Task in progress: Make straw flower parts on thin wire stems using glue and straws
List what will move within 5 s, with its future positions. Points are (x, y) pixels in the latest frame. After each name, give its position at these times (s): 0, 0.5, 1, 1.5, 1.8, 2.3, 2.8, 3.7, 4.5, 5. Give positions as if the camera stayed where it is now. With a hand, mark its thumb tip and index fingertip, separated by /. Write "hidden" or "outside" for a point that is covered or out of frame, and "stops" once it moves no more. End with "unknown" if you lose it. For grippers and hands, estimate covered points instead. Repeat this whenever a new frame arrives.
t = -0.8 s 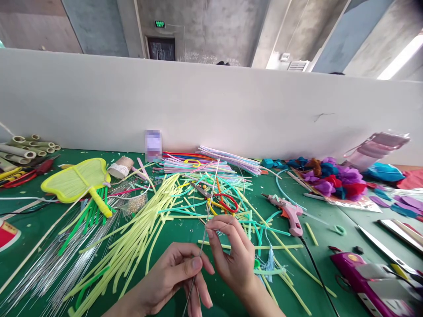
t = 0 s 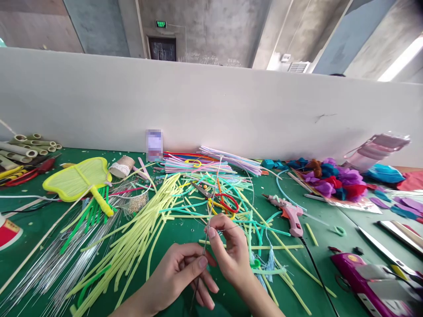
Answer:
thin wire stem with curved wire top: (210, 218) (206, 214) (211, 217) (201, 214) (205, 215) (205, 215) (202, 216) (191, 219) (201, 214) (199, 210)
left hand: (210, 255)/(212, 270) (210, 252)/(214, 261) (214, 257)/(218, 268) (206, 247)/(212, 254) (210, 249)/(216, 258) (210, 250)/(215, 258) (196, 235)/(196, 233) (191, 228)/(186, 229) (202, 237)/(203, 246) (199, 236)/(200, 245)
right hand: (210, 228)/(208, 236) (208, 224)/(199, 227) (205, 225)/(203, 234) (207, 222)/(197, 225) (205, 223)/(202, 228) (204, 223)/(202, 229) (207, 220)/(204, 229) (194, 228)/(192, 234) (200, 227)/(200, 228) (200, 227)/(198, 224)

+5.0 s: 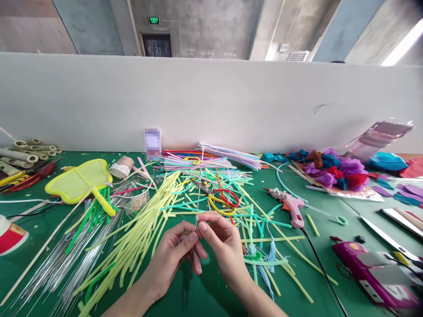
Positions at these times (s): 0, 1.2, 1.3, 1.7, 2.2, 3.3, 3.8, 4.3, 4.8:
thin wire stem with curved wire top: (198, 206) (190, 206) (193, 206) (192, 200) (190, 202) (194, 209) stops
pink hot glue gun: (290, 203) (290, 203) (290, 203) (300, 201) (245, 204) (224, 237) (224, 237) (223, 237) (228, 238)
left hand: (199, 231)/(201, 240) (189, 222)/(193, 227) (190, 223)/(194, 227) (188, 220)/(192, 219) (189, 219)/(191, 223) (192, 226)/(192, 235) (193, 227)/(192, 235) (193, 226)/(192, 235) (191, 225)/(190, 232)
right hand: (200, 223)/(198, 219) (267, 203)/(273, 211) (285, 203)/(302, 213) (288, 203)/(304, 209) (243, 213)/(248, 224) (231, 234)/(225, 229) (232, 235)/(224, 228) (232, 235)/(224, 228) (239, 236)/(229, 229)

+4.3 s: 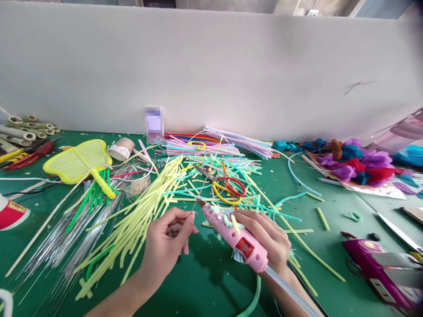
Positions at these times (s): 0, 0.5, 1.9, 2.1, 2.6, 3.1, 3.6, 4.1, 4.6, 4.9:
thin wire stem with curved wire top: (198, 198) (196, 198) (195, 165) (204, 170) (207, 171) (207, 172) (207, 172) (207, 172) (201, 170) (207, 173)
pink hot glue gun: (236, 237) (244, 241) (239, 242) (239, 242) (242, 242) (242, 242) (242, 242) (242, 242) (248, 244) (243, 241)
left hand: (195, 215)/(194, 224) (194, 214)/(192, 221) (185, 204)/(187, 212) (189, 207)/(190, 216) (192, 209)/(194, 218) (192, 210)/(193, 219) (192, 210)/(193, 218) (193, 209)/(194, 218) (188, 206)/(189, 216) (192, 209)/(194, 219)

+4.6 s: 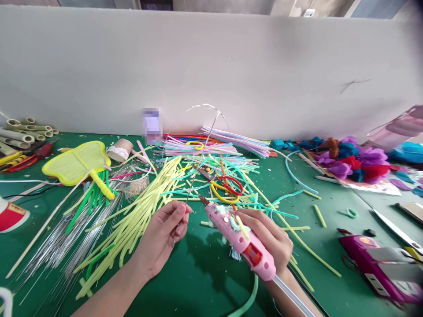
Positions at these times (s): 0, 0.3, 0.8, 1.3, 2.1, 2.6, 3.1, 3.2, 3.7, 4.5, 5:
thin wire stem with curved wire top: (198, 169) (204, 172) (204, 172) (204, 172) (207, 173) (205, 173) (207, 173) (207, 173) (209, 173) (209, 173) (200, 165)
pink hot glue gun: (241, 240) (237, 237) (237, 237) (238, 238) (240, 237) (240, 239) (242, 241) (241, 242) (239, 241) (242, 241) (253, 227)

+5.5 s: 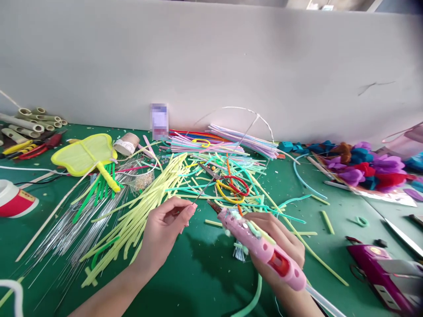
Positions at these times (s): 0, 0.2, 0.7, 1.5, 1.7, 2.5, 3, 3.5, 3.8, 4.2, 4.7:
thin wire stem with curved wire top: (219, 173) (224, 175) (227, 179) (229, 182) (228, 182) (228, 181) (227, 181) (219, 177) (213, 175) (208, 169) (208, 171)
pink hot glue gun: (260, 246) (259, 246) (256, 244) (257, 242) (257, 243) (258, 243) (262, 241) (275, 241) (280, 249) (275, 256) (261, 244)
left hand: (194, 206)/(195, 210) (195, 209)/(197, 213) (196, 210)/(200, 212) (197, 211)/(200, 214) (197, 212)/(200, 214) (196, 212)/(200, 213) (196, 212)/(199, 212) (196, 206)/(196, 211) (193, 204)/(194, 207) (189, 199)/(191, 208) (191, 201)/(195, 210)
right hand: (249, 231)/(241, 226) (250, 230)/(243, 225) (250, 229)/(244, 226) (249, 229)/(245, 226) (248, 228)/(246, 227) (249, 227)/(247, 227) (256, 225)/(251, 228) (256, 223)/(254, 223) (256, 226)/(258, 228) (256, 230)/(254, 232) (248, 226)/(246, 226)

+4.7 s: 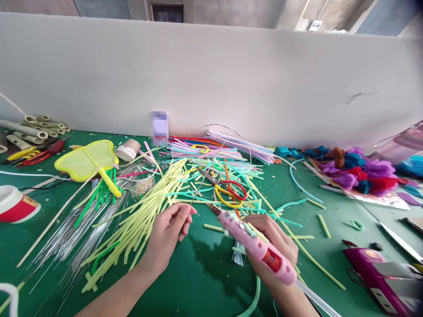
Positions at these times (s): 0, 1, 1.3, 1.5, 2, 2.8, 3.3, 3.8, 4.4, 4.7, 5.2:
thin wire stem with curved wire top: (206, 176) (204, 186) (206, 192) (207, 192) (207, 192) (206, 191) (205, 190) (201, 181) (213, 182) (214, 184) (214, 186)
pink hot glue gun: (256, 245) (318, 243) (334, 234) (343, 228) (313, 194) (297, 197) stops
left hand: (190, 205)/(194, 214) (188, 208)/(190, 216) (190, 210)/(191, 219) (191, 211)/(191, 220) (191, 212)/(190, 220) (190, 210)/(191, 218) (191, 210)/(193, 220) (187, 204)/(189, 210) (197, 213)/(197, 222) stops
right hand: (245, 229)/(243, 229) (280, 220)/(280, 225) unknown

